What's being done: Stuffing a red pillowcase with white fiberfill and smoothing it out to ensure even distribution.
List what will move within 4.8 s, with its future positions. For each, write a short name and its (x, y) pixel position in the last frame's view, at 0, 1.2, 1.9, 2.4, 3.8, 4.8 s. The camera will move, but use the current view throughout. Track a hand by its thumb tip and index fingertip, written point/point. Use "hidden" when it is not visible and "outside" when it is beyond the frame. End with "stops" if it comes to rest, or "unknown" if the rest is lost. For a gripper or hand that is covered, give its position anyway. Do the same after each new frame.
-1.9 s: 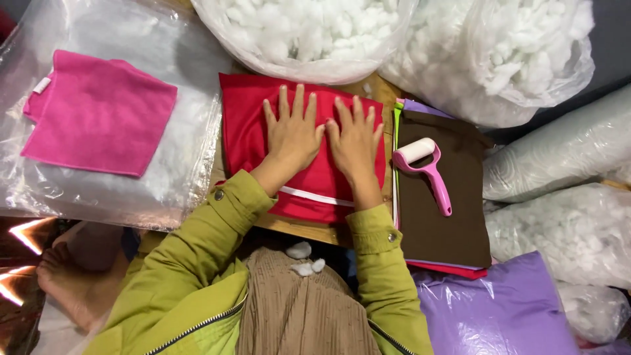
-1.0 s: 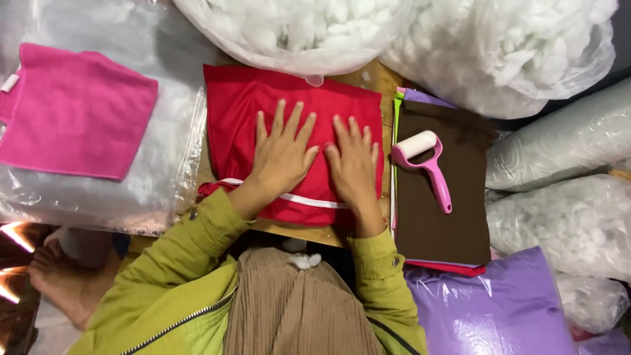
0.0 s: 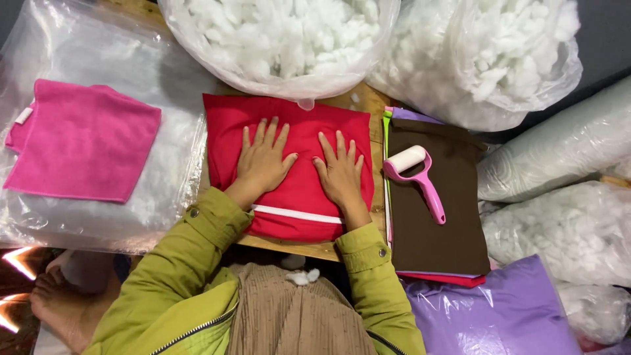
red zippered pillowcase: (291, 166) (291, 166) (292, 164) (286, 177) (328, 184) (297, 170)
left hand: (297, 155)/(287, 128) (309, 173)/(301, 144) (297, 187)/(289, 161) (221, 210)/(221, 203) (270, 88)/(262, 75) (317, 194)/(311, 161)
right hand: (319, 157)/(323, 133) (316, 173)/(321, 145) (331, 185)/(333, 161) (383, 228)/(381, 218) (484, 133)/(473, 125) (327, 181)/(330, 158)

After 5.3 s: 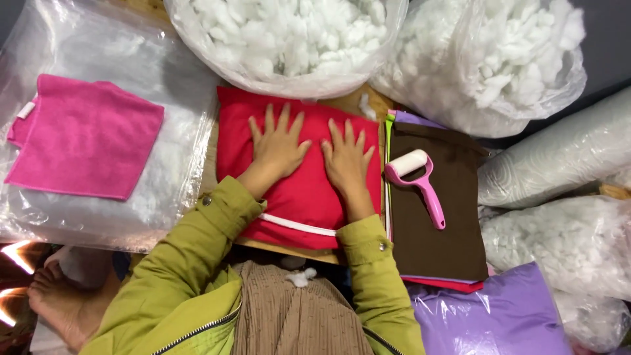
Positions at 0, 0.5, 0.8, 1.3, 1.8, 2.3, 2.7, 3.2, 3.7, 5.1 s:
red zippered pillowcase: (300, 170) (297, 169) (300, 163) (289, 182) (307, 175) (311, 161) (310, 145) (309, 142) stops
left hand: (311, 141)/(301, 112) (310, 139)/(304, 114) (295, 151)/(287, 124) (271, 244)/(276, 209) (275, 235)/(289, 197) (309, 209)/(305, 185) (271, 126)/(286, 109) (285, 123)/(291, 112) (285, 85)/(285, 51) outside
right hand: (325, 141)/(333, 119) (332, 132)/(341, 115) (329, 156)/(336, 132) (313, 251)/(310, 217) (319, 246)/(323, 209) (362, 193)/(359, 192) (354, 167)/(351, 143) (355, 178)/(353, 141) (351, 118)/(349, 104) outside

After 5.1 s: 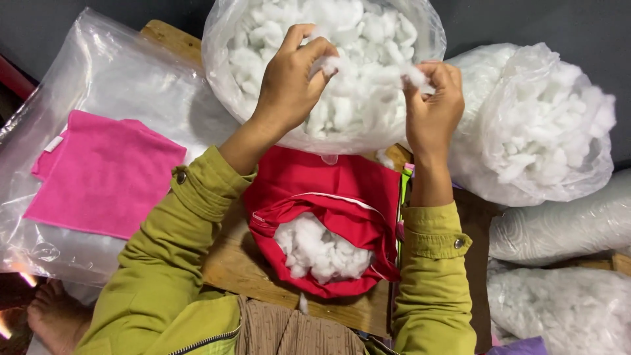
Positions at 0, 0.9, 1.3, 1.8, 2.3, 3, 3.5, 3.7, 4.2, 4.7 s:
red zippered pillowcase: (323, 219) (323, 219) (323, 219) (323, 219) (323, 219) (323, 219) (321, 214) (323, 218) (323, 218) (371, 243)
handful of white fiberfill: (367, 87) (361, 87) (377, 106) (326, 248) (319, 251) (314, 243) (313, 241) (317, 244) (322, 247) hidden
left hand: (334, 66)/(333, 55) (326, 77)/(343, 62) (350, 90)/(359, 77) (320, 237)/(345, 228) (299, 275)/(309, 244) (299, 239)/(308, 222) (281, 203)/(277, 202) (296, 222)/(291, 210) (304, 245)/(297, 205) (288, 186)/(302, 171)
right hand: (407, 70)/(412, 74) (393, 96)/(381, 77) (413, 101)/(411, 91) (347, 255)/(341, 243) (305, 277)/(314, 245) (321, 263)/(320, 226) (297, 243)/(295, 224) (304, 244)/(301, 228) (360, 253)/(377, 231) (458, 245)/(474, 212)

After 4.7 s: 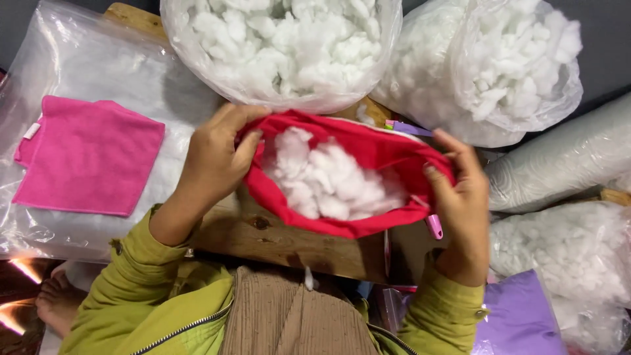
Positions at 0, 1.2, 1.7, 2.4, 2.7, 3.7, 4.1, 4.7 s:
red zippered pillowcase: (343, 176) (385, 172) (361, 145) (296, 190) (297, 188) (300, 176) (301, 178) (298, 171)
left hand: (258, 134)/(269, 115) (277, 128)/(271, 123) (271, 85)/(259, 60) (256, 239)/(248, 220) (303, 219)/(297, 177) (304, 173)/(299, 140) (307, 185)/(302, 156) (297, 156)/(293, 126)
right hand: (428, 169)/(438, 133) (525, 147)/(545, 127) (504, 115)/(502, 80) (367, 239)/(359, 216) (307, 205)/(317, 172) (323, 158)/(334, 133) (314, 177)/(324, 149) (316, 151)/(327, 126)

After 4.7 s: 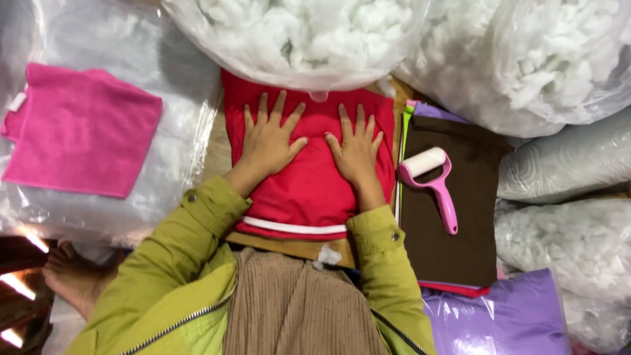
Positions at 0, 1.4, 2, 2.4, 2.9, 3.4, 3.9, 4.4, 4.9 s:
red zippered pillowcase: (306, 158) (341, 333) (307, 196) (298, 182) (307, 186) (317, 168) (313, 159) stops
handful of white fiberfill: hidden hidden hidden hidden hidden hidden hidden (324, 29) (362, 111)
left hand: (306, 141)/(302, 106) (180, 299)/(129, 244) (198, 230)/(210, 212) (242, 236)/(243, 224) (287, 182)/(299, 178) (298, 114)/(299, 116) (325, 171)/(324, 137) (300, 39)/outside (342, 85)/(346, 87)
right hand: (326, 136)/(340, 108) (580, 347)/(587, 346) (429, 259)/(422, 246) (341, 270)/(344, 247) (390, 217)/(388, 213) (405, 169)/(402, 139) (331, 159)/(343, 130) (330, 62)/(333, 0) (388, 117)/(374, 85)

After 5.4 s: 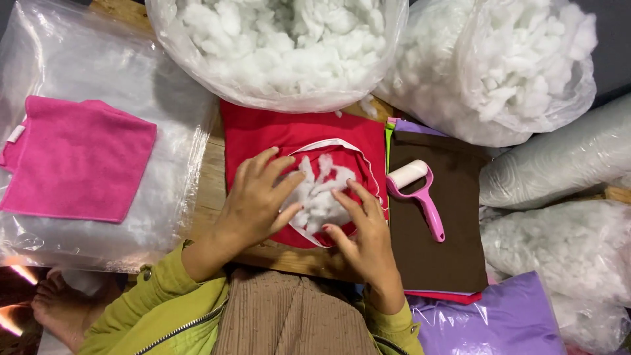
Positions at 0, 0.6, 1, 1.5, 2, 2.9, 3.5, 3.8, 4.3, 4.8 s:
handful of white fiberfill: (318, 195) (322, 193) (315, 208) (321, 204) (319, 207) hidden hidden hidden hidden hidden
handful of white fiberfill: hidden hidden hidden hidden hidden hidden (324, 25) (325, 186) (308, 198) (312, 198)
left hand: (294, 203)/(300, 176) (299, 208)/(323, 182) (314, 189)/(346, 169) (297, 201)/(304, 186) (318, 208)/(322, 180) (278, 112)/(275, 75) (286, 23)/(281, 18) (297, 171)/(288, 169) (307, 202)/(317, 174) (258, 184)/(255, 164)
right hand: (325, 225)/(330, 191) (339, 222)/(325, 207) (305, 222)/(319, 191) (341, 215)/(346, 201) (326, 209)/(329, 184) (311, 126)/(312, 91) (365, 33)/(356, 28) (363, 186)/(357, 176) (311, 202)/(317, 173) (367, 209)/(381, 185)

